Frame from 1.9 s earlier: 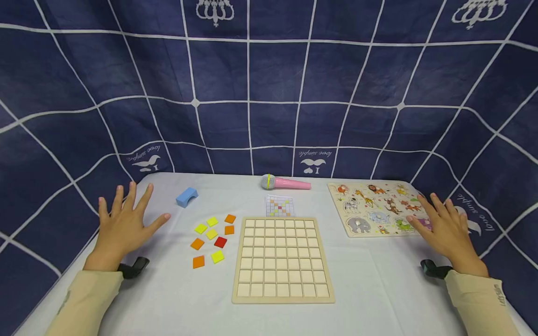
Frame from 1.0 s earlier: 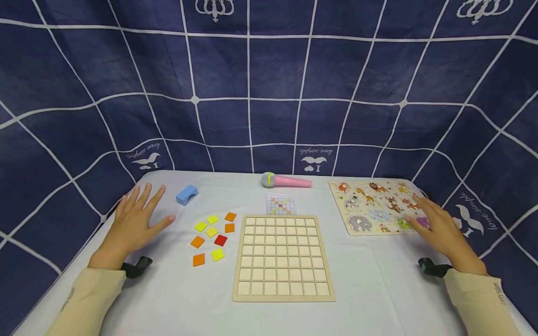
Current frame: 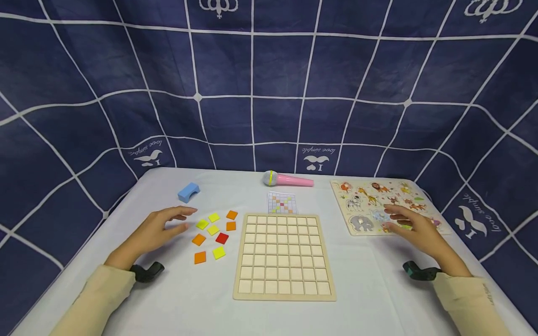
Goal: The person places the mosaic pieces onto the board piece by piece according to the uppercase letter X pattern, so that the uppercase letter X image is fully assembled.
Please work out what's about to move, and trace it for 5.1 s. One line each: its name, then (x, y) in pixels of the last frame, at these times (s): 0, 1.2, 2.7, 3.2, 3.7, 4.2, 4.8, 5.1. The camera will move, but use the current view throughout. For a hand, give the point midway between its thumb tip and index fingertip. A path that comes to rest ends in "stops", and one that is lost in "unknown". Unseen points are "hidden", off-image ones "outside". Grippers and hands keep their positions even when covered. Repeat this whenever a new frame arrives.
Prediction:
orange square tile: (199, 240) (199, 240) (199, 239) (199, 238) (201, 235) (204, 227) (217, 222) (225, 221)
left hand: (185, 221) (188, 238) (192, 242) (191, 243) (194, 240) (197, 232) (209, 226) (217, 224)
right hand: (386, 218) (341, 236) (321, 242) stops

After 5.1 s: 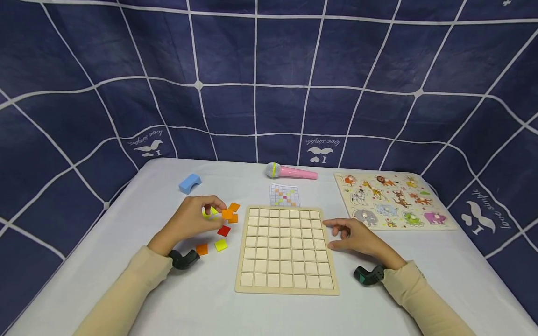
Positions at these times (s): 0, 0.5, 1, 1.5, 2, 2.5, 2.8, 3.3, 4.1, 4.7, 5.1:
orange square tile: (227, 215) (240, 212) (255, 212) (266, 211) (266, 216) (264, 220) stops
left hand: (219, 218) (234, 216) (249, 215) (261, 214) (262, 219) (257, 224) (258, 225) (255, 225) (238, 231) (216, 245) (214, 248)

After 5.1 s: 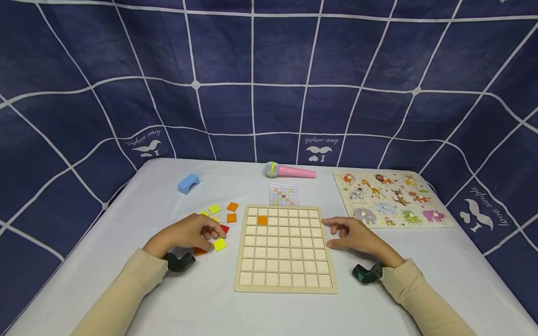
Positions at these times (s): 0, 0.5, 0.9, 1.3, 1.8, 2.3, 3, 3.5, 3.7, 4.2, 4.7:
yellow square tile: (219, 245) (220, 246) (220, 246) (221, 244) (224, 236) (228, 235) (254, 220) (278, 212) (288, 211) (305, 214) (308, 217)
left hand: (213, 248) (212, 249) (211, 250) (210, 248) (213, 241) (217, 240) (245, 224) (272, 216) (281, 216) (300, 218) (303, 220)

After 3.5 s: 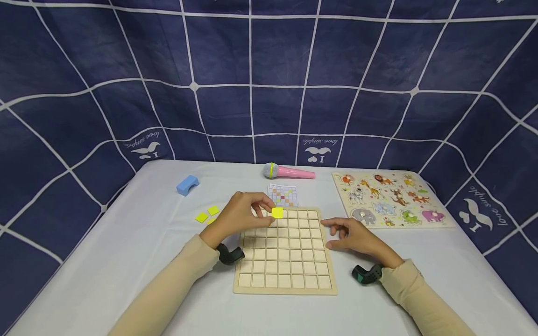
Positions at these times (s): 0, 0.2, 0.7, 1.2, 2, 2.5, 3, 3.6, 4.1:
yellow square tile: (277, 213) (287, 212) (304, 215) (307, 218) (304, 222) stops
left hand: (270, 217) (280, 217) (298, 219) (302, 221) (298, 225) (300, 227) (304, 223) (285, 230) (261, 226)

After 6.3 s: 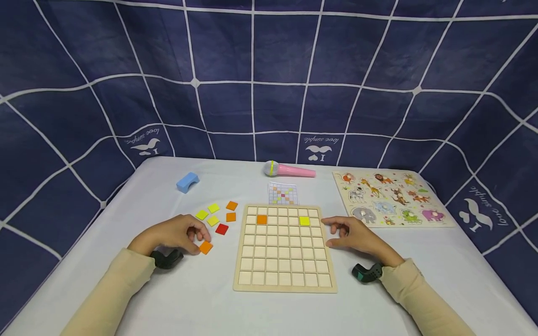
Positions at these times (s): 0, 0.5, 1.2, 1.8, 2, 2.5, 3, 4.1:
orange square tile: (205, 247) (207, 247) (221, 240) (243, 231) (253, 230) (268, 225) (277, 225) (273, 228)
left hand: (198, 252) (199, 253) (212, 245) (236, 236) (245, 234) (263, 229) (273, 230) (267, 234)

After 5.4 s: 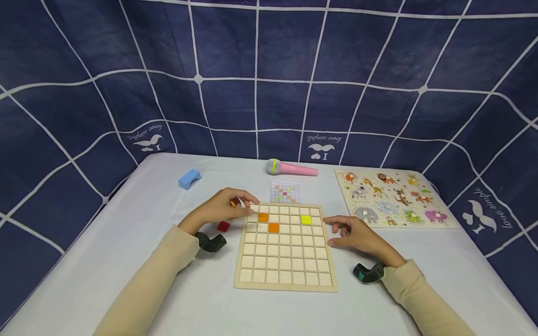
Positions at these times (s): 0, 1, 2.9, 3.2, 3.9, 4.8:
yellow square tile: (204, 212) (204, 212) (207, 206) (214, 203) (236, 201) (271, 196)
left hand: (251, 211) (195, 211) (200, 209) (206, 207) (228, 205) (264, 200)

